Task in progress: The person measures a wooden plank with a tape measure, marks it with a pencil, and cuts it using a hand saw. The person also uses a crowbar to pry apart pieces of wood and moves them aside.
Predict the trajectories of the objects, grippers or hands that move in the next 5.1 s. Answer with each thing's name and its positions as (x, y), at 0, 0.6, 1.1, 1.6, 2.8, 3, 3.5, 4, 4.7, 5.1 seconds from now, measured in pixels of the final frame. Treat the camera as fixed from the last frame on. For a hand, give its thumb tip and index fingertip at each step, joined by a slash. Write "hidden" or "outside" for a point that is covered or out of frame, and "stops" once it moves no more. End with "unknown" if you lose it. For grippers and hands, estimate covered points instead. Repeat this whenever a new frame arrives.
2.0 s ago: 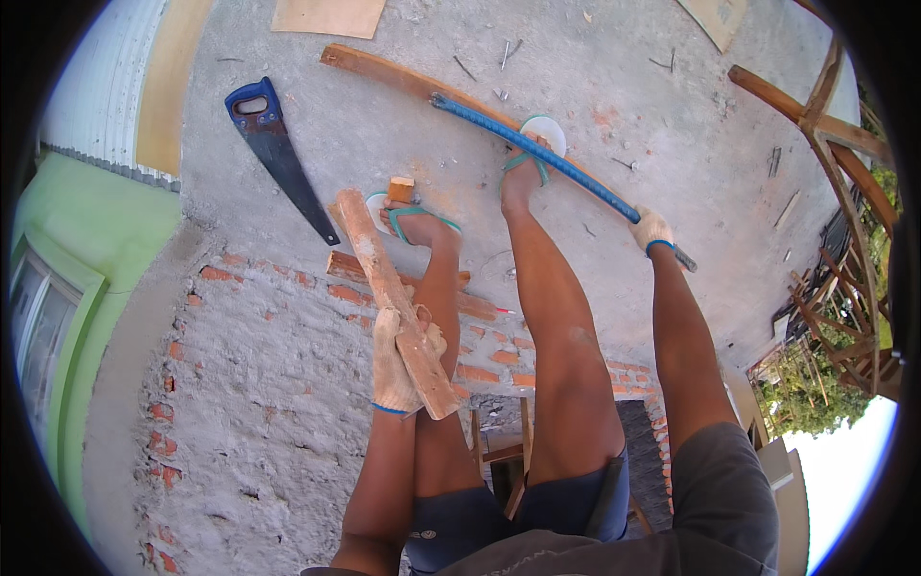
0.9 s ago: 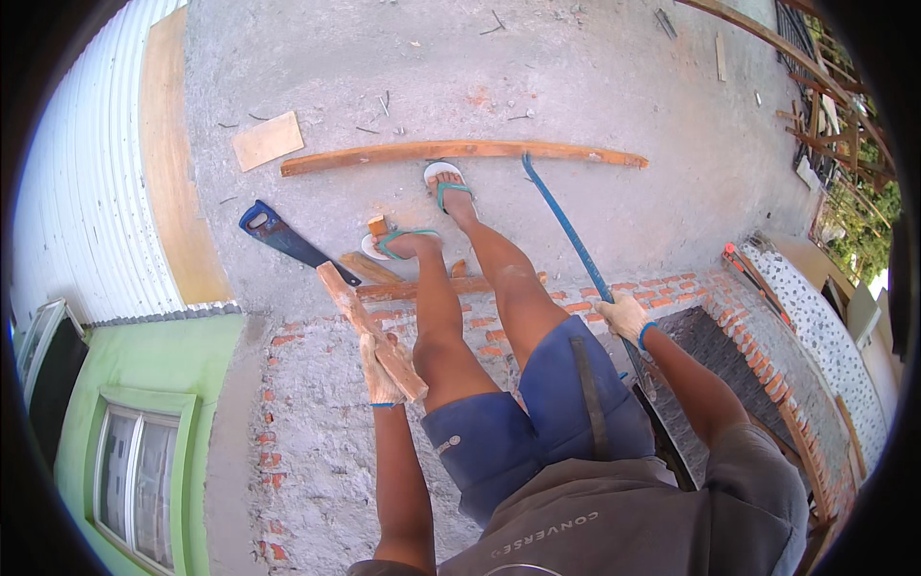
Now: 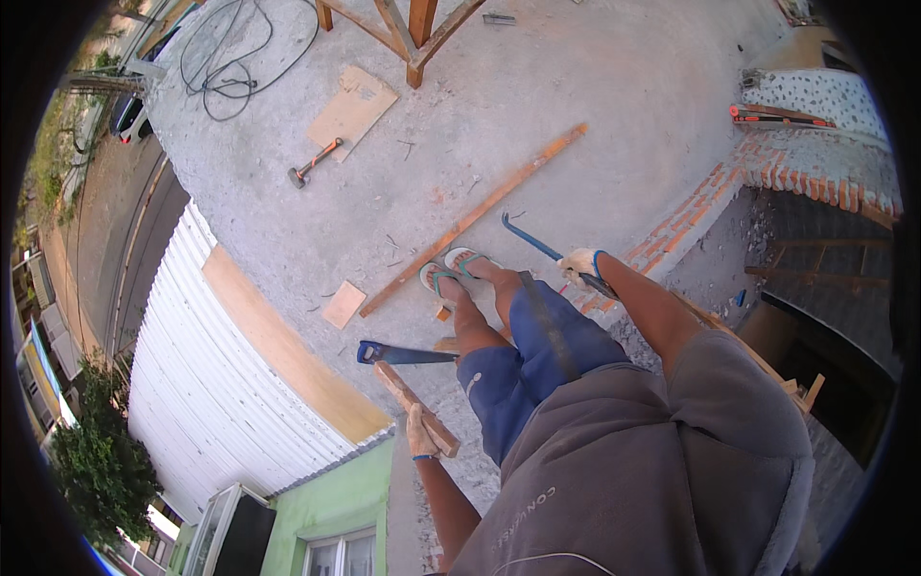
blue crowbar: (554, 255) (592, 283) (612, 273) (568, 149) (564, 77) (575, 66) (576, 68) (575, 68) (577, 80) (586, 80)
short wooden block: (416, 408) (402, 358) (443, 214) (424, 104) outside outside outside (582, 1) (595, 9) (637, 30)
left hand: (415, 406)/(424, 407) (406, 361)/(401, 360) (451, 231)/(436, 227) (437, 115)/(415, 111) outside outside outside outside/(568, 5) (607, 7)/(582, 16) (653, 24)/(627, 38)
right hand: (558, 266)/(566, 273) (589, 299)/(592, 306) (607, 292)/(608, 303) (561, 151)/(562, 152) (549, 63)/(545, 64) (562, 55)/(560, 53) (561, 50)/(561, 51) (570, 58)/(571, 57) (575, 73)/(576, 74) (585, 76)/(588, 78)

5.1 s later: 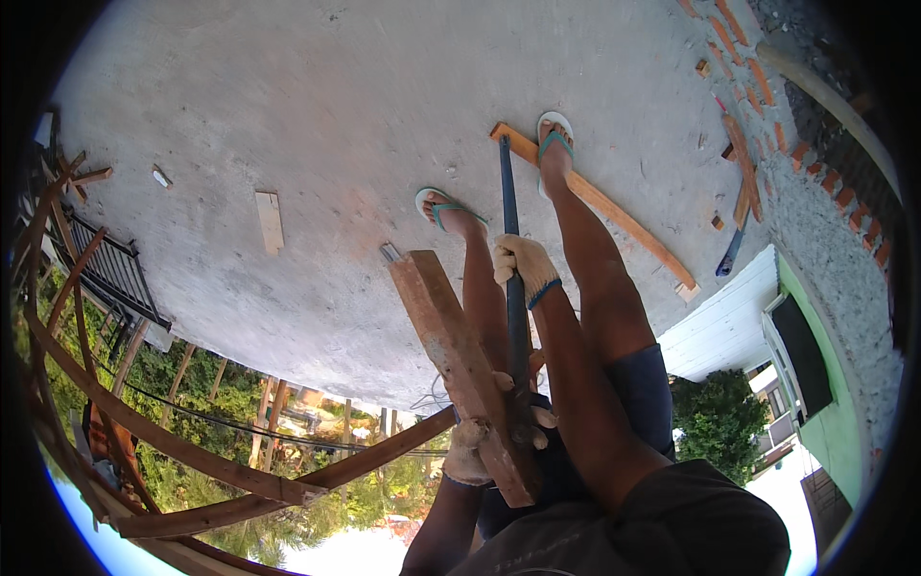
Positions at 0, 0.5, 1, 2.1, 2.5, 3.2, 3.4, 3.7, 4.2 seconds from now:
blue crowbar: (512, 245) (480, 201) (528, 230) (539, 247) (562, 244) (578, 209) (580, 212) (582, 217) (589, 196)
short wooden block: (463, 372) (430, 371) (457, 382) (425, 288) (496, 198) (526, 134) (525, 135) (529, 134) (526, 144)
left hand: (479, 426)/(508, 380) (449, 392)/(443, 375) (474, 405)/(468, 389) (439, 324)/(415, 300) (489, 224)/(476, 211) (516, 175)/(493, 162) (514, 183)/(491, 174) (538, 181)/(509, 150) (623, 228)/(617, 225)
right hand: (498, 240)/(509, 247) (459, 187)/(461, 195) (510, 198)/(522, 206) (542, 251)/(549, 254) (574, 271)/(578, 270) (609, 261)/(612, 264) (604, 266)/(604, 270) (626, 287)/(638, 286) (663, 273)/(674, 273)

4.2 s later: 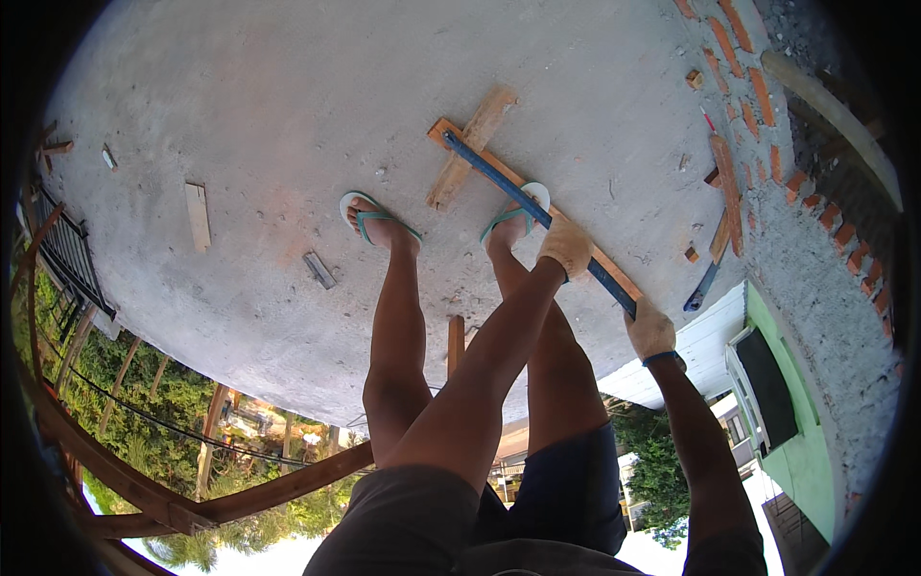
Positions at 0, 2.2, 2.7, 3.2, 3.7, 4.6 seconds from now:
blue crowbar: (538, 212) (635, 167) (684, 132) (661, 110) stops
short wooden block: (472, 147) (458, 141) (444, 136) (535, 156) (617, 139) (720, 128)
long wooden plank: (554, 219) (554, 219) (554, 219) (554, 219) (554, 219) (791, 258)
left hand: (581, 254)/(574, 251) (428, 189)/(401, 157) (418, 193)/(402, 177) (520, 224)/(501, 193) (452, 228)/(439, 214) (455, 248)/(450, 233)
right hand: (626, 312)/(639, 312) (633, 190)/(642, 198) (688, 150)/(700, 150) (582, 205)/(585, 191) (631, 190)/(632, 178) (759, 256)/(787, 252)

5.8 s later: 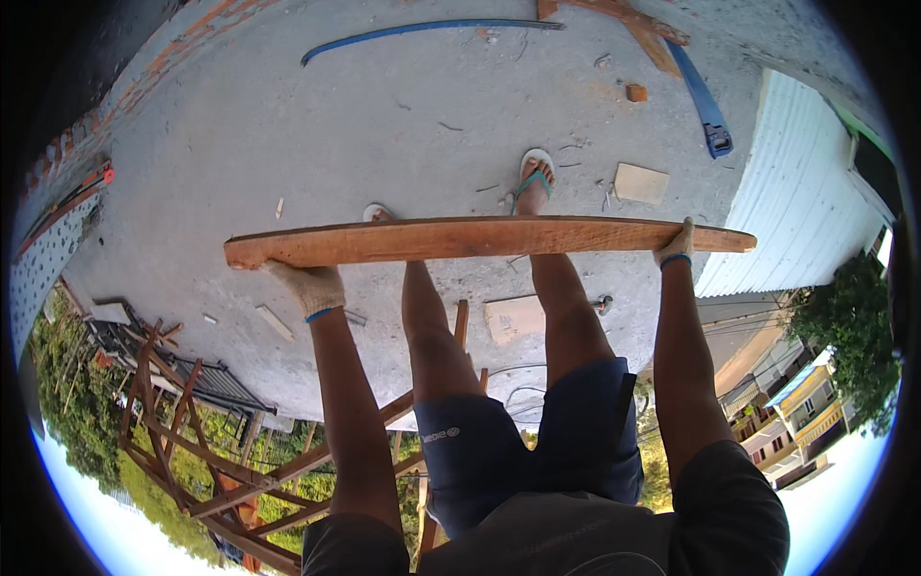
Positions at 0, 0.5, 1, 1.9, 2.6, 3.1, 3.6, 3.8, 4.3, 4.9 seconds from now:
long wooden plank: (497, 236) (485, 234) (502, 164) (503, 134) stops
black tape measure with green tape: hidden hidden hidden outside (308, 552) (261, 563) (403, 550) (513, 528) (565, 553) (735, 247)
left hand: (259, 270)/(280, 235) (310, 264)/(325, 261) (331, 178)/(344, 175) (404, 411)/(402, 385) (302, 548)/(310, 556) (251, 553)/(259, 550) outside/(386, 534) (512, 544)/(493, 504) (317, 550)/(289, 520) (523, 491)/(529, 492)
right hand: (690, 216)/(675, 220) (681, 197)/(684, 193) (626, 142)/(630, 146) (557, 156)/(561, 156) (471, 379)/(494, 359) (409, 501)/(408, 472) (437, 571)/(351, 535) (517, 567)/(465, 530) (579, 546)/(528, 514) (731, 274)/(735, 251)

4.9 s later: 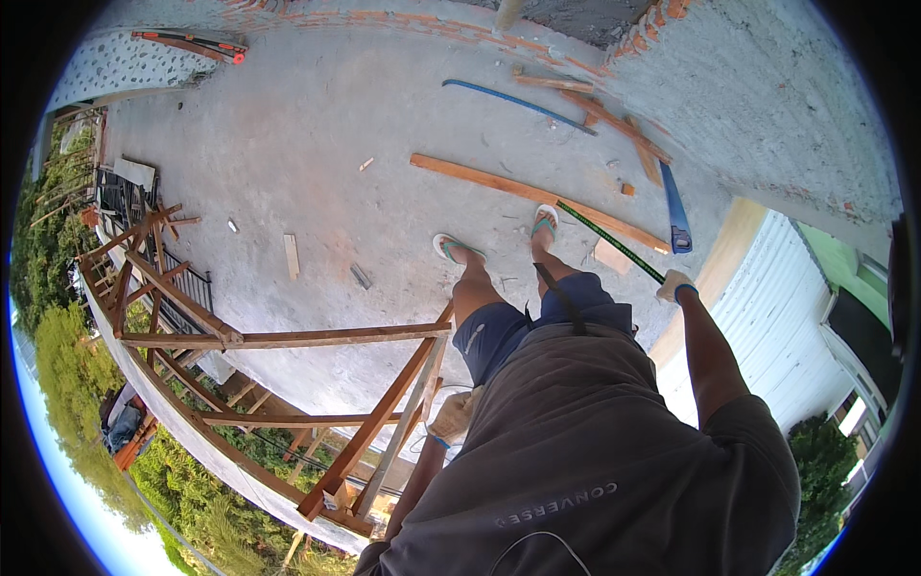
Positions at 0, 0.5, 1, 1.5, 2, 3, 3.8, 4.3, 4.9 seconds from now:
black tape measure with green tape: (666, 284) (516, 199) (524, 194) (527, 193) (508, 197) (530, 187) (512, 179) (510, 315) (589, 311)
left hand: (479, 385)/(478, 405) (515, 418)/(500, 424) (496, 420)/(485, 431) (485, 416)/(475, 424) (508, 190)/(503, 197) (527, 283)/(527, 290) (545, 342)/(546, 349) (389, 298)/(403, 294) (289, 263)/(299, 263)
right hand: (659, 292)/(664, 281) (513, 208)/(516, 198) (516, 200)/(518, 190) (522, 198)/(523, 190) (505, 205)/(508, 200) (526, 188)/(527, 184) (508, 185)/(516, 184) (508, 311)/(504, 300) (589, 329)/(586, 320)

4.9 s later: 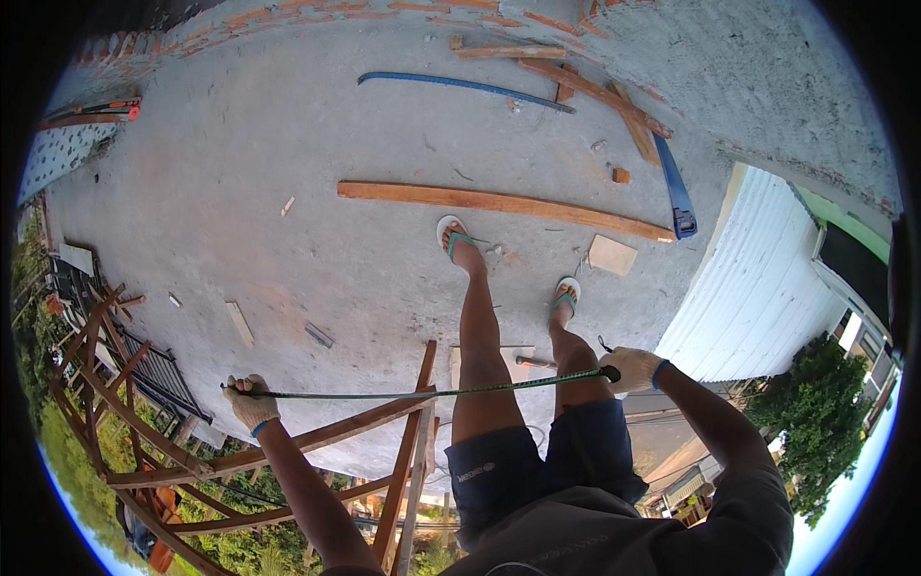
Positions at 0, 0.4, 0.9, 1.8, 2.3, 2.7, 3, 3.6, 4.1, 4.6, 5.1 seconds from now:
black tape measure with green tape: (610, 374) (655, 386) (605, 265) (594, 210) (586, 206) (513, 195) (527, 195) (523, 192) (542, 239) (544, 243) (525, 220)
red pencil: hidden hidden hidden (504, 61) (504, 61) (504, 61) (496, 53) (500, 127) (544, 227) (544, 231) (567, 182)
left hand: (224, 383)/(235, 379) (284, 377)/(291, 367) (489, 289)/(474, 275) (507, 206)/(494, 182) (528, 207)/(525, 185) (503, 190)/(505, 186) (508, 192)/(510, 188) (507, 189)/(509, 184) (524, 232)/(527, 218) (518, 236)/(515, 236) (505, 224)/(506, 213)
right hand: (611, 391)/(604, 375) (655, 398)/(649, 384) (607, 278)/(601, 268) (595, 221)/(589, 205) (581, 215)/(578, 203) (524, 164)/(525, 155) (497, 60)/(498, 53) (504, 125)/(503, 114) (542, 226)/(541, 224) (555, 222)/(557, 218) (560, 186)/(561, 179)

